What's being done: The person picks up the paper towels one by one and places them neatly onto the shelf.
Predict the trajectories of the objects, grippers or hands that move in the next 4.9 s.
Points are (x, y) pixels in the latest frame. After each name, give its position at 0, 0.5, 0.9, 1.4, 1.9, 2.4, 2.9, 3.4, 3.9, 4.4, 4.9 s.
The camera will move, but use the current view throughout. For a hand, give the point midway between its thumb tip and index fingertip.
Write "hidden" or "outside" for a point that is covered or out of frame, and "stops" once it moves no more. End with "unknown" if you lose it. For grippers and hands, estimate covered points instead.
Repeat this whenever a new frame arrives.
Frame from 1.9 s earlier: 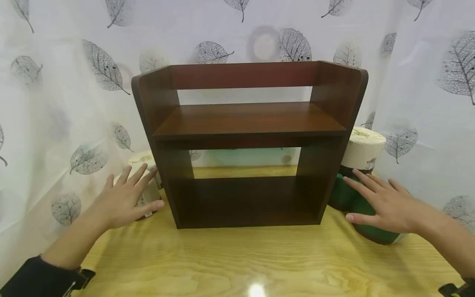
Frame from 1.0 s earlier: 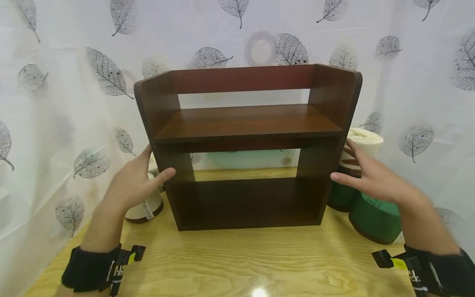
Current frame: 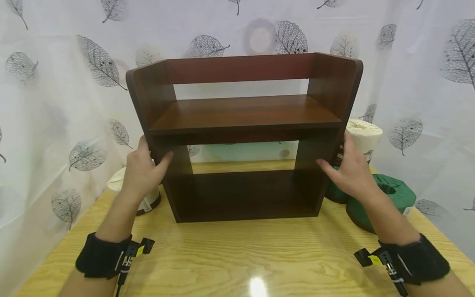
green wrapped paper roll: (379, 205) (379, 205) (379, 205) (379, 205) (379, 205) (379, 205) (374, 206) (375, 207) (376, 205) (376, 204) (369, 210)
right hand: (326, 144) (328, 144) (342, 140) (372, 142) (375, 172) (368, 177) (368, 191) (369, 194) (372, 191) (372, 189) (363, 193)

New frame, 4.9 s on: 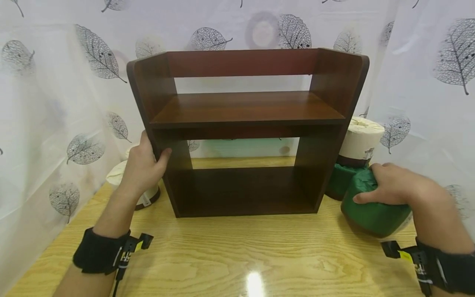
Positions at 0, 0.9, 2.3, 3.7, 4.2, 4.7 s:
green wrapped paper roll: (376, 205) (356, 216) (304, 199) (286, 184) stops
right hand: (363, 189) (340, 196) (304, 193) (278, 167) (271, 164) (270, 165)

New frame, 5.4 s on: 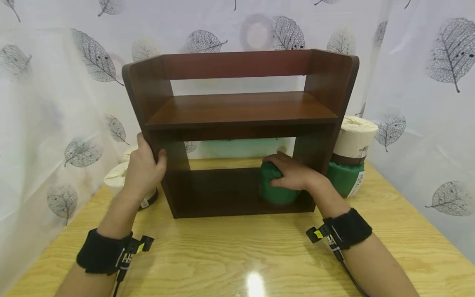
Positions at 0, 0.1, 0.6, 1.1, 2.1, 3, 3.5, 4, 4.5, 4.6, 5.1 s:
right hand: (266, 171) (265, 169) (263, 151) (263, 166) (262, 175) (261, 166) (262, 169) (263, 173) (267, 174) (269, 174) (263, 167)

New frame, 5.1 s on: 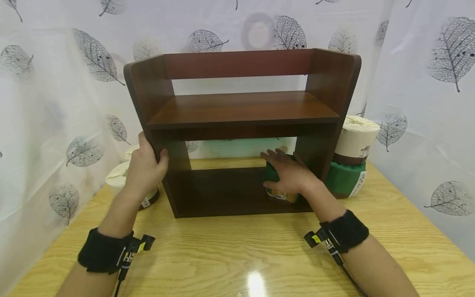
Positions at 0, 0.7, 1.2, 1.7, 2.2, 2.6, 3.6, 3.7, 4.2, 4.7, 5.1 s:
right hand: (265, 167) (266, 164) (266, 166) (268, 166) (268, 163) (274, 150) (391, 101) (393, 100) (371, 105) (351, 121) (347, 131)

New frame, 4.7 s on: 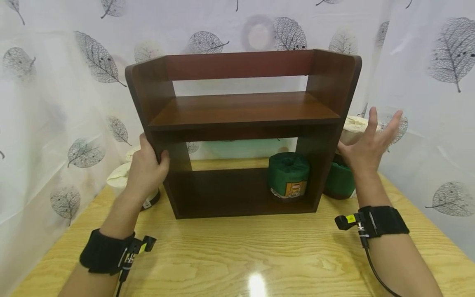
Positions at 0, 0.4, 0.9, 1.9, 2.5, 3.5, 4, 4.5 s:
cream wrapped paper roll: (355, 139) (357, 139) (363, 128) (409, 98) hidden (360, 111) (360, 116) (361, 124)
right hand: (352, 122) (348, 132) (360, 118) (418, 99) unknown

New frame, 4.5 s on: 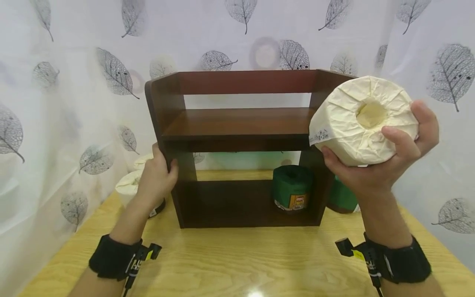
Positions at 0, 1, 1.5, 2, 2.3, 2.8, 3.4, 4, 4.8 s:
cream wrapped paper roll: (362, 123) (350, 127) (318, 111) (304, 92) (298, 98) (295, 100) (298, 97) (298, 98) (294, 98)
right hand: (354, 145) (357, 145) (325, 120) (307, 90) (300, 88) (298, 85) (302, 82) (305, 77) (298, 83)

